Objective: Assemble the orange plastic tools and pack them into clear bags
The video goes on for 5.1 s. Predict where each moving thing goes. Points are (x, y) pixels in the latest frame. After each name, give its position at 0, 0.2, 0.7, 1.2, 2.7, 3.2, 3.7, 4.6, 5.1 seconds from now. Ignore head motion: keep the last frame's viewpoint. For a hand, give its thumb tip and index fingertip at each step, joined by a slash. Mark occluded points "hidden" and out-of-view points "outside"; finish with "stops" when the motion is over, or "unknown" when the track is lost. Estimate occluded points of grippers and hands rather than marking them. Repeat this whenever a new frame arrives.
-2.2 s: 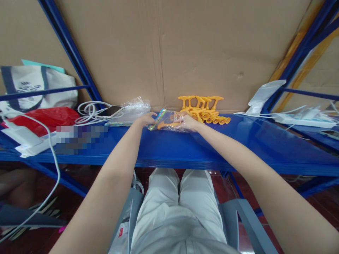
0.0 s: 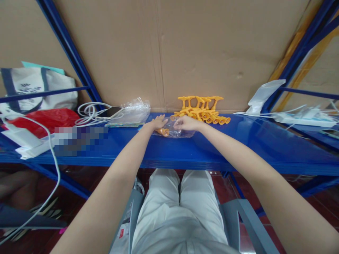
clear plastic bag with colorful header: (172, 128) (173, 128) (172, 128) (171, 127) (176, 130) (179, 130) (182, 129) (178, 128) (177, 128)
orange T-handled plastic tool: (162, 132) (162, 132) (163, 132) (164, 132) hidden (174, 134) (174, 134) (169, 133) (169, 133)
orange T-handled plastic tool: hidden hidden hidden (216, 112) (179, 126) (181, 125) (178, 126) (172, 126) (173, 125)
right hand: (176, 128)/(174, 129) (193, 118)/(194, 120) (196, 123)/(203, 126) (211, 109)/(211, 110) (184, 131)/(185, 129) (183, 128)/(185, 127) (201, 115)/(197, 114) (205, 108)/(206, 112) (204, 106)/(208, 110)

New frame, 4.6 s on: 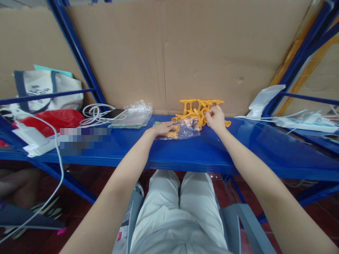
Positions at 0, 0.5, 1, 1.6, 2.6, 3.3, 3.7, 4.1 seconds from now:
orange T-handled plastic tool: (202, 116) (202, 120) (197, 119) (196, 130) (188, 122) (186, 125) (183, 125) (182, 124)
right hand: (206, 111)/(207, 115) (205, 110)/(209, 114) (195, 118)/(203, 115) (199, 133)/(198, 129) (193, 125)/(191, 125) (191, 129)/(189, 131) (187, 127)/(187, 131) (184, 129)/(185, 131)

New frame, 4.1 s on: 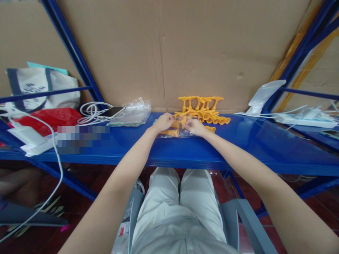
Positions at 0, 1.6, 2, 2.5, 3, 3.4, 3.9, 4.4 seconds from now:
orange T-handled plastic tool: (169, 133) (165, 131) (166, 131) (166, 131) (167, 131) (167, 131) (163, 131) (159, 131)
orange T-handled plastic tool: (181, 121) (175, 120) (176, 120) (176, 121) (176, 121) (176, 120) (172, 120) (168, 120)
orange T-handled plastic tool: (209, 129) (204, 134) (205, 122) (195, 121) (190, 126) (190, 126) (193, 124) (199, 122)
left hand: (172, 119)/(174, 121) (165, 118)/(163, 119) (166, 118)/(163, 118) (167, 118)/(164, 117) (166, 117)/(164, 117) (166, 117)/(164, 118) (173, 120)/(181, 118) (183, 128)/(192, 130)
right hand: (183, 126)/(185, 129) (205, 130)/(198, 129) (211, 122)/(210, 121) (203, 122)/(200, 121) (198, 126)/(195, 126) (197, 125)/(194, 126) (200, 123)/(197, 124) (207, 122)/(204, 121)

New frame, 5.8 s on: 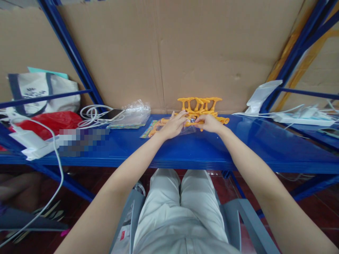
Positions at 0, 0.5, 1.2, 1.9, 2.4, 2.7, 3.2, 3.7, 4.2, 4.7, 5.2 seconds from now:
orange T-handled plastic tool: (192, 124) (185, 124) (181, 125) (179, 125) (179, 125) (179, 125) (179, 125) (177, 125) hidden hidden hidden
left hand: (182, 123)/(188, 124) (161, 118)/(158, 113) (163, 118)/(163, 120) (163, 119)/(163, 121) (163, 119)/(163, 121) (166, 121)/(164, 122) (168, 123)/(165, 123) (167, 122)/(165, 122) (159, 121)/(157, 120) stops
right hand: (194, 125)/(193, 125) (190, 126)/(189, 126) (189, 127)/(184, 125) (190, 128)/(193, 129) unknown

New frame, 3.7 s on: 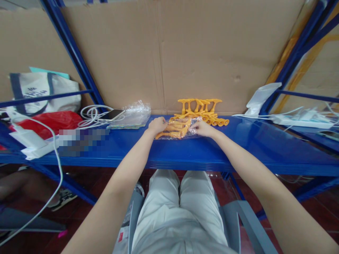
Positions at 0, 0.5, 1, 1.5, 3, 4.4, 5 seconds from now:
orange T-handled plastic tool: hidden (211, 118) (207, 120) (206, 121) (202, 118) (193, 128) (186, 127)
left hand: (167, 123)/(165, 123) (159, 122)/(157, 121) (160, 121)/(157, 122) (158, 122)/(157, 122) (159, 122)/(158, 121) (165, 122)/(163, 119) (171, 118)/(167, 120)
right hand: (187, 131)/(191, 134) (209, 117)/(208, 114) (204, 124)/(200, 120) (202, 124)/(200, 120) (198, 115)/(201, 105) (198, 127)/(195, 126) (190, 128)/(187, 128)

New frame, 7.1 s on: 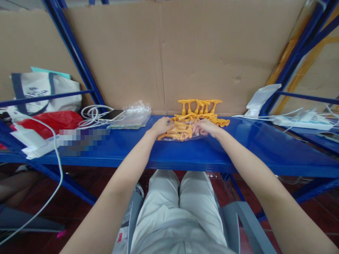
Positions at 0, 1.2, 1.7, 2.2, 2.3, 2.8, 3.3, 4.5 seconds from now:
clear plastic bag with colorful header: (179, 131) (182, 136) (186, 140) (187, 138) (188, 137) (190, 137) (191, 139) (192, 139)
left hand: (173, 125)/(172, 122) (173, 118)/(174, 121) (180, 122)/(180, 126) (179, 120)/(179, 122) (177, 122)/(178, 122) (178, 125)/(177, 123) (174, 123)/(179, 126) (178, 116)/(180, 121)

